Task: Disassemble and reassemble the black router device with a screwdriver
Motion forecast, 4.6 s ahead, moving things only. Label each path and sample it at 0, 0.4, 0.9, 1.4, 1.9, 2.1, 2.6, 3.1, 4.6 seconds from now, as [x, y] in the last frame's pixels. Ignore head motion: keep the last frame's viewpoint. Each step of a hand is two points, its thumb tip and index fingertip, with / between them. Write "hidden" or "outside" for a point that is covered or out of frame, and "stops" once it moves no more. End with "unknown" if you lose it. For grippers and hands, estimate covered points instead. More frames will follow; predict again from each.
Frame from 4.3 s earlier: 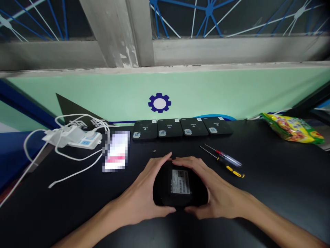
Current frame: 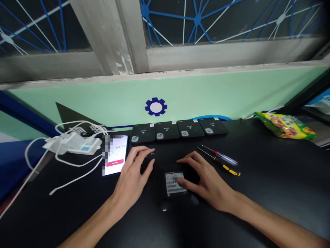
left hand: [152, 160]/[155, 152] [156, 155]/[155, 151] [155, 153]/[156, 154] [155, 153]/[157, 156] [180, 190]/[179, 193] [181, 193]/[179, 196] [180, 192]/[177, 197] [181, 191]/[177, 196] [170, 177]/[170, 182]
right hand: [179, 179]/[177, 164] [178, 182]/[176, 167] [178, 183]/[176, 167] [179, 182]/[176, 166] [185, 196]/[178, 189] [186, 198]/[181, 197] [186, 196]/[182, 196] [183, 188]/[181, 192] [189, 178]/[183, 179]

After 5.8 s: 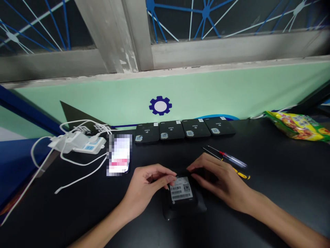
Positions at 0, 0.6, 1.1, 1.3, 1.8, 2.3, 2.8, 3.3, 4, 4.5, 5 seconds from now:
left hand: [173, 176]/[176, 177] [173, 183]/[170, 175] [160, 165]/[158, 158] [158, 161]/[158, 154] [163, 167]/[163, 163] [164, 168]/[165, 164] [165, 169]/[166, 163] [166, 172]/[167, 163] [168, 176]/[171, 167] [173, 185]/[177, 178] [169, 182]/[179, 173]
right hand: [197, 176]/[189, 173] [177, 183]/[174, 186] [172, 167]/[170, 170] [172, 172]/[169, 175] [169, 175]/[167, 177] [170, 175]/[166, 176] [173, 168]/[170, 168] [172, 172]/[169, 173] [174, 171]/[171, 173] [175, 178]/[172, 179] [171, 205]/[169, 205]

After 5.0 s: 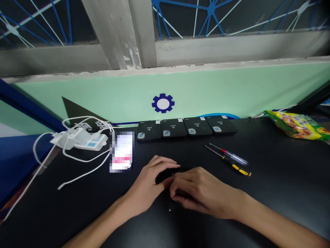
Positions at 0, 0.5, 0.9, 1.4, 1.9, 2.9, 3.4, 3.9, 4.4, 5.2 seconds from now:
yellow and black screwdriver: [234, 165] [234, 165] [234, 165] [234, 165] [234, 165] [234, 167] [247, 148] [201, 146] [205, 146] [201, 155]
left hand: [172, 178]/[182, 170] [173, 178]/[181, 169] [173, 178]/[181, 168] [172, 179]/[180, 169] [173, 178]/[181, 168] [175, 179]/[177, 164] [175, 180]/[177, 165] [174, 180]/[176, 164] stops
right hand: [175, 199]/[173, 200] [176, 201]/[173, 202] [177, 200]/[173, 203] [178, 200]/[173, 203] [178, 200]/[172, 203] [233, 167]/[238, 164] [249, 141]/[241, 139] [199, 129]/[211, 154] [202, 132]/[213, 156] [197, 141]/[207, 167]

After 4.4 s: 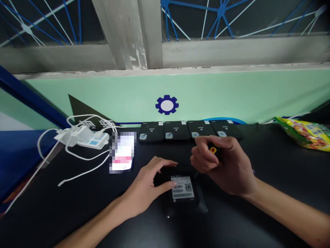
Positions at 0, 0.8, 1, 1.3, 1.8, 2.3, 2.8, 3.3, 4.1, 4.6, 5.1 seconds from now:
yellow and black screwdriver: [210, 153] [206, 163] [209, 159] [210, 153] [209, 157] [207, 155] [209, 165] [210, 162] [211, 165] [211, 161] [210, 164]
right hand: [207, 137]/[219, 164] [201, 147]/[212, 176] [205, 139]/[220, 178] [206, 134]/[224, 171] [202, 141]/[220, 177] [200, 141]/[213, 173] [199, 159]/[204, 167] [213, 164]/[208, 171] [214, 175]/[205, 172] [208, 153]/[202, 172] [208, 184]/[210, 162]

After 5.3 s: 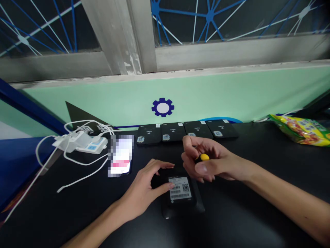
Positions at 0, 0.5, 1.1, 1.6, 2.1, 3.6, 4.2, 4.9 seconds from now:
yellow and black screwdriver: [201, 161] [200, 162] [199, 161] [199, 162] [198, 163] [198, 159] [199, 179] [202, 154]
left hand: [171, 184]/[174, 168] [172, 184]/[174, 169] [171, 184]/[174, 168] [171, 184]/[174, 168] [172, 183]/[174, 169] [178, 217]/[176, 169] [170, 204]/[179, 174] [174, 222]/[185, 179]
right hand: [200, 164]/[198, 159] [199, 170]/[197, 167] [198, 153]/[195, 173] [198, 169]/[198, 161] [196, 155]/[194, 170] [197, 167]/[193, 169] [201, 184]/[210, 206] [195, 143]/[202, 172]

